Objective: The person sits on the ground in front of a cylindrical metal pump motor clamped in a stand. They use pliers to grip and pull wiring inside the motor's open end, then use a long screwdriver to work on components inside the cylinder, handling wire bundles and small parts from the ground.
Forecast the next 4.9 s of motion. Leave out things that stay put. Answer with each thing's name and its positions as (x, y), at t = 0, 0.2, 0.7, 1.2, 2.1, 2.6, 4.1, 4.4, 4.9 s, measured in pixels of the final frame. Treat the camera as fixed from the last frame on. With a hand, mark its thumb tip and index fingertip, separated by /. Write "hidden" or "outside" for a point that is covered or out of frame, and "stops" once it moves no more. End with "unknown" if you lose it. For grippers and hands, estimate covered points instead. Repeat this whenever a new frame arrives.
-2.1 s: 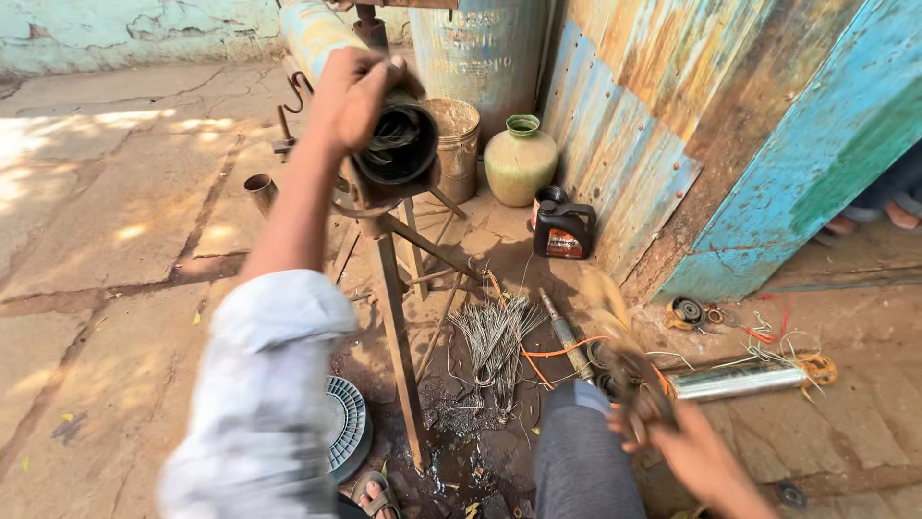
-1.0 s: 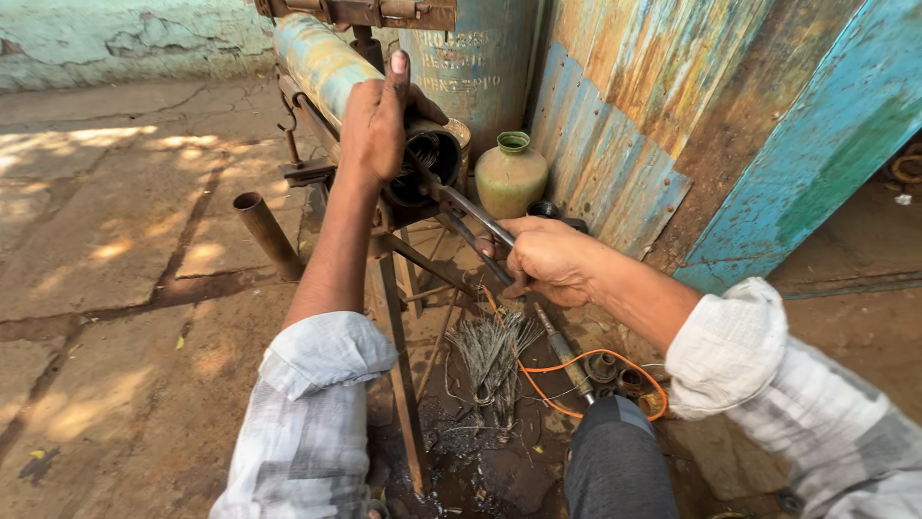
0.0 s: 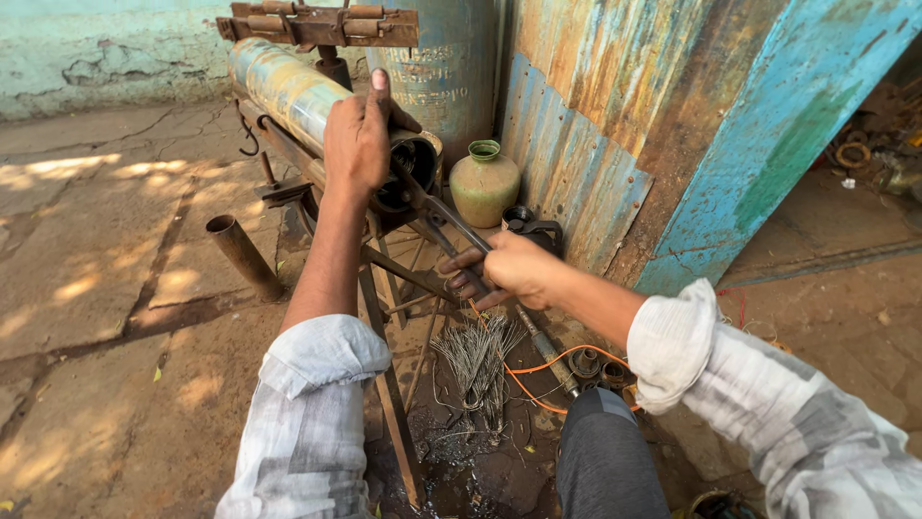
long rusty metal snips: (435, 216) (425, 219) (426, 224) (439, 224) (442, 222) (456, 215) (458, 214) (457, 208) (467, 218)
cylindrical metal pump motor: (310, 104) (308, 102) (306, 107) (304, 104) (317, 102) (323, 97) (355, 112) (359, 112) (372, 115)
left hand: (373, 64)/(395, 126) (370, 72)/(396, 121) (366, 82)/(402, 123) (377, 77)/(412, 124) (390, 72)/(422, 120) (401, 68)/(410, 124) (419, 86)/(443, 127) (421, 88)/(446, 128) (432, 88)/(454, 130)
right hand: (494, 281)/(456, 267) (460, 271)/(438, 263) (419, 260)/(445, 280) (469, 284)/(499, 279) (435, 271)/(467, 290) (482, 273)/(504, 269) (479, 271)/(507, 270) (479, 260)/(513, 256) (467, 258)/(497, 284)

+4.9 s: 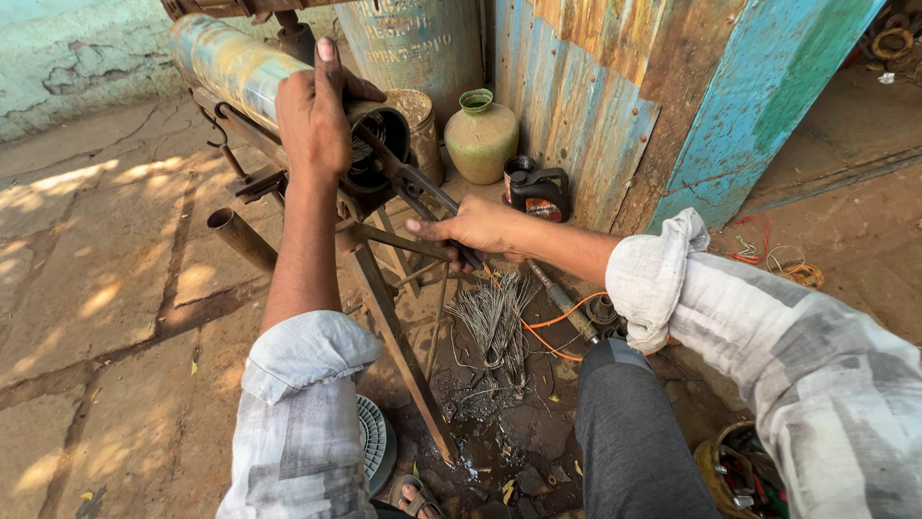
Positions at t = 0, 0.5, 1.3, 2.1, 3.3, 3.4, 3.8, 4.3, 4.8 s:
long rusty metal snips: (409, 185) (414, 198) (417, 188) (401, 204) (392, 230) (389, 229) (461, 263) (520, 242) (513, 253)
cylindrical metal pump motor: (264, 82) (264, 84) (265, 78) (269, 79) (255, 77) (252, 79) (262, 83) (307, 90) (302, 93)
left hand: (320, 38)/(374, 86) (321, 39)/(375, 86) (323, 41)/(373, 85) (318, 43)/(368, 90) (313, 38)/(372, 85) (307, 40)/(368, 89) (305, 60)/(356, 100) (344, 200)/(316, 117) (305, 213)/(305, 134)
right hand: (413, 229)/(455, 253) (442, 256)/(452, 258) (432, 233)/(460, 246) (450, 282)/(445, 259) (412, 318)/(413, 304) (403, 324)/(413, 317) (466, 320)/(488, 322) (521, 298)/(528, 296) (520, 301)/(524, 296)

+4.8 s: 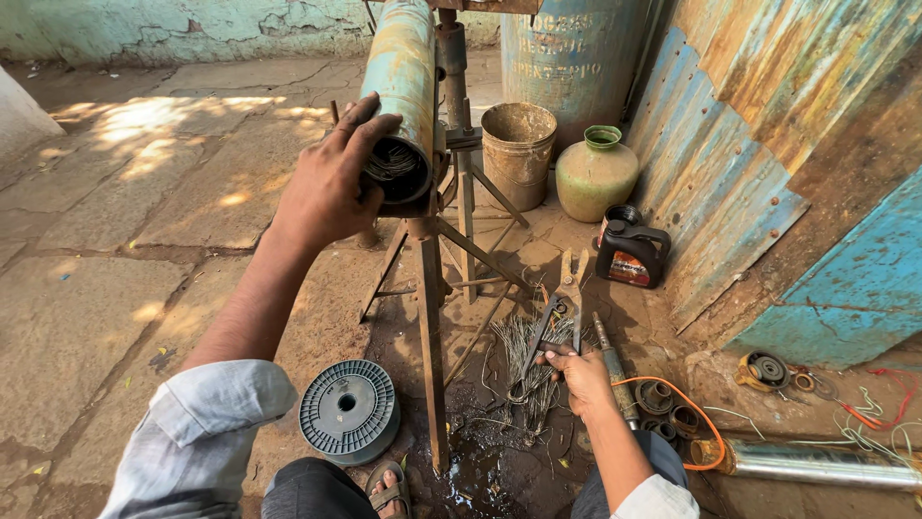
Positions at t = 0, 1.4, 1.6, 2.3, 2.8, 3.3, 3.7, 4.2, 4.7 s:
long rusty metal snips: (563, 301) (568, 322) (568, 325) (572, 334) (577, 339) (593, 337) (581, 338) stops
cylindrical metal pump motor: (401, 84) (403, 85) (403, 84) (403, 82) (405, 86) (421, 81) (410, 86) stops
left hand: (367, 191)/(389, 121) (434, 219)/(379, 174) (444, 196)/(391, 174) (444, 192)/(409, 197) (406, 168)/(364, 128) (415, 107)/(405, 117) (423, 158)/(408, 77) (415, 131)/(416, 78) (438, 180)/(464, 88)
right hand: (550, 352)/(557, 349) (553, 360)/(553, 351) (550, 362)/(552, 352) (556, 363)/(555, 352) (563, 367)/(565, 354) (575, 368)/(574, 357) (564, 365)/(561, 357) (566, 365)/(576, 351) (560, 371)/(570, 356)

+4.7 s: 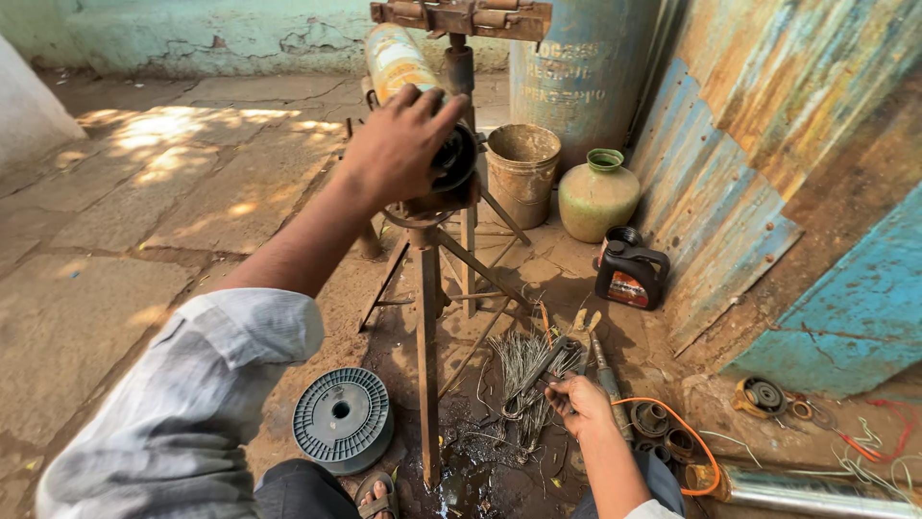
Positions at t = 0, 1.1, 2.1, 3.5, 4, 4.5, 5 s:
long rusty metal snips: (568, 350) (565, 348) (570, 358) hidden (535, 321) (482, 225) (477, 219)
cylindrical metal pump motor: (408, 87) (416, 92) hidden hidden (410, 79) (374, 67) (357, 58)
left hand: (435, 180)/(461, 93) (427, 183)/(447, 114) unknown
right hand: (550, 378)/(561, 364) (553, 380)/(560, 367) (527, 397)/(523, 385) unknown

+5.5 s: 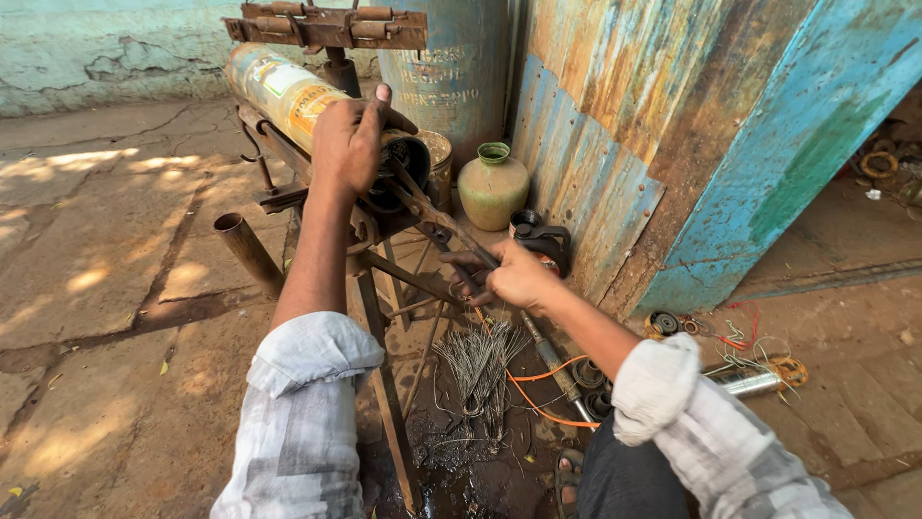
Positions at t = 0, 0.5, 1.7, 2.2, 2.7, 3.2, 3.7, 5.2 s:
long rusty metal snips: (439, 228) (424, 236) hidden hidden (423, 254) (427, 237) (419, 231) (512, 365)
cylindrical metal pump motor: (305, 101) (295, 103) hidden hidden hidden (326, 134) (313, 133) (370, 122)
left hand: (382, 87)/(402, 118) (363, 92)/(394, 127) unknown
right hand: (483, 289)/(442, 258) (471, 305)/(428, 277) (423, 277)/(410, 272) unknown

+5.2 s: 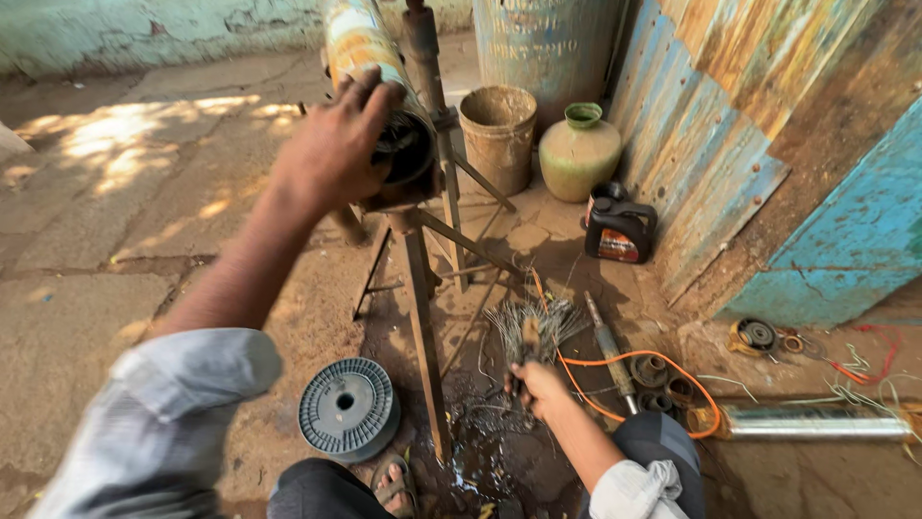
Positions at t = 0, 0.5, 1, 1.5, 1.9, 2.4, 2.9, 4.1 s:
long rusty metal snips: (527, 349) (536, 350) (534, 341) (540, 338) (538, 335) (533, 339) (536, 340) (440, 215)
cylindrical metal pump motor: (367, 68) (373, 90) (366, 86) (368, 87) (357, 83) (350, 77) (355, 77) (338, 70)
left hand: (376, 170)/(392, 90) (364, 141)/(401, 93) (405, 190)/(381, 116) (412, 195)/(366, 160) (392, 201)/(364, 175) (351, 149)/(299, 91) (359, 144)/(312, 107) (359, 160)/(320, 94)
right hand: (507, 358)/(502, 363) (517, 356)/(510, 358) (527, 337)/(521, 343) (520, 339)/(518, 344) (519, 338)/(517, 345) (512, 342)/(510, 348) (517, 340)/(516, 346) (503, 311)/(482, 289)

